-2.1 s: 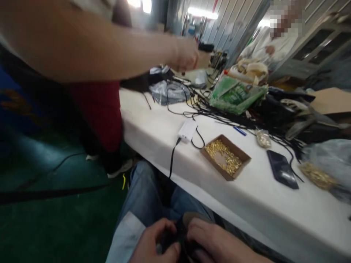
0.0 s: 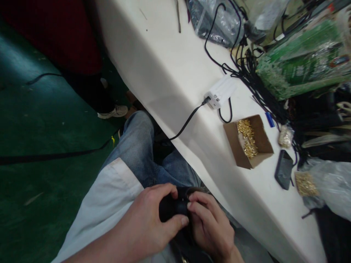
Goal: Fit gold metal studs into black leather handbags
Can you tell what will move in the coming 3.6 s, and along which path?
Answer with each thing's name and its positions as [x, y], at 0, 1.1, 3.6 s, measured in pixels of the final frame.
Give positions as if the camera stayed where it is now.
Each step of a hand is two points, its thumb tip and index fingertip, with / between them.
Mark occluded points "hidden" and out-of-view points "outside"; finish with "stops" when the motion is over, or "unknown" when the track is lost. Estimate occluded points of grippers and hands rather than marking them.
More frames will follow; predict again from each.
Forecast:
black leather handbag: [184, 237] [191, 242] [183, 238]
left hand: [183, 219]/[181, 200] [185, 217]/[178, 207] [179, 214]/[175, 206]
right hand: [196, 206]/[187, 208] [191, 216]/[184, 213] [194, 221]/[183, 216]

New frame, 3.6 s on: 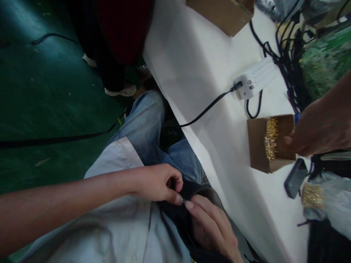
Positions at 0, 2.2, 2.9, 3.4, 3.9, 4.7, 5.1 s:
black leather handbag: [184, 226] hidden [176, 218] [177, 225] [177, 226] [175, 230] [176, 231]

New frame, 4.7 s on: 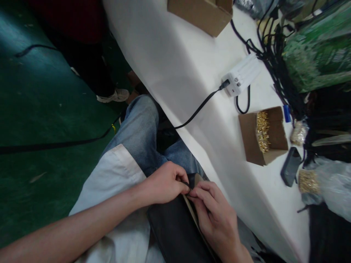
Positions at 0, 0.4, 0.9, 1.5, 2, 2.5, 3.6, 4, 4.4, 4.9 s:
black leather handbag: [178, 232] [179, 233] [183, 236] [185, 238] [185, 236] [191, 235] [191, 235] [187, 232] [181, 233] [185, 232]
left hand: [188, 192]/[188, 193] [188, 191]/[188, 193] [188, 198]/[187, 199] [181, 201]/[187, 207] [179, 202]/[186, 212] [177, 215]/[189, 203] [183, 208]/[195, 202] [186, 198]/[194, 197] [186, 181]/[199, 181] [191, 184]/[204, 185]
right hand: [198, 194]/[189, 197] [197, 194]/[190, 197] [200, 196]/[195, 198] [200, 201]/[191, 201] [201, 205]/[189, 201] [201, 212]/[189, 206] [203, 206]/[192, 202] [202, 204]/[194, 204] [201, 204]/[196, 205] [201, 204]/[204, 210]

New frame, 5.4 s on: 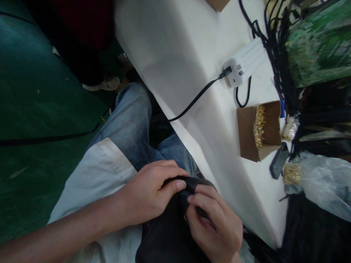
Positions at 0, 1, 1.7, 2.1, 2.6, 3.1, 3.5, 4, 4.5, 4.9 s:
black leather handbag: [175, 232] [172, 237] [168, 242] [170, 245] [168, 247] [168, 247] [169, 246] [176, 244] [185, 244] [182, 241]
left hand: [183, 181]/[194, 183] [181, 195]/[189, 192] [163, 197]/[168, 192] [158, 197]/[162, 197] [156, 200]/[165, 194] [155, 196]/[161, 196] [152, 190]/[158, 193] [141, 191]/[152, 190] [148, 190]/[160, 186] [150, 186]/[160, 187]
right hand: [195, 196]/[189, 202] [184, 194]/[187, 177] [174, 195]/[170, 174] [166, 190]/[164, 173] [168, 197]/[166, 175] [169, 197]/[168, 182] [172, 201]/[168, 189] [163, 202]/[161, 193] [172, 191]/[163, 184] [170, 193]/[162, 188]

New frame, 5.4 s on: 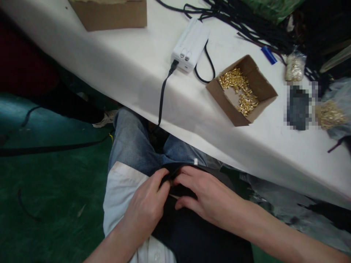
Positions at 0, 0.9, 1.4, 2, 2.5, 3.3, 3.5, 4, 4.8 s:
left hand: [158, 187]/[170, 183] [160, 186]/[174, 184] [162, 181]/[171, 180] [161, 182]/[171, 179] [162, 189]/[172, 183] [157, 193]/[170, 185] [158, 199]/[171, 191] [163, 209]/[173, 195] [155, 213]/[169, 201]
right hand: [175, 203]/[172, 192] [178, 181]/[174, 188] [173, 176]/[173, 185] [173, 176]/[168, 183] [170, 183]/[169, 191] [167, 187]/[166, 196] [169, 188]/[161, 194] [170, 194]/[165, 197] [165, 195]/[165, 188]

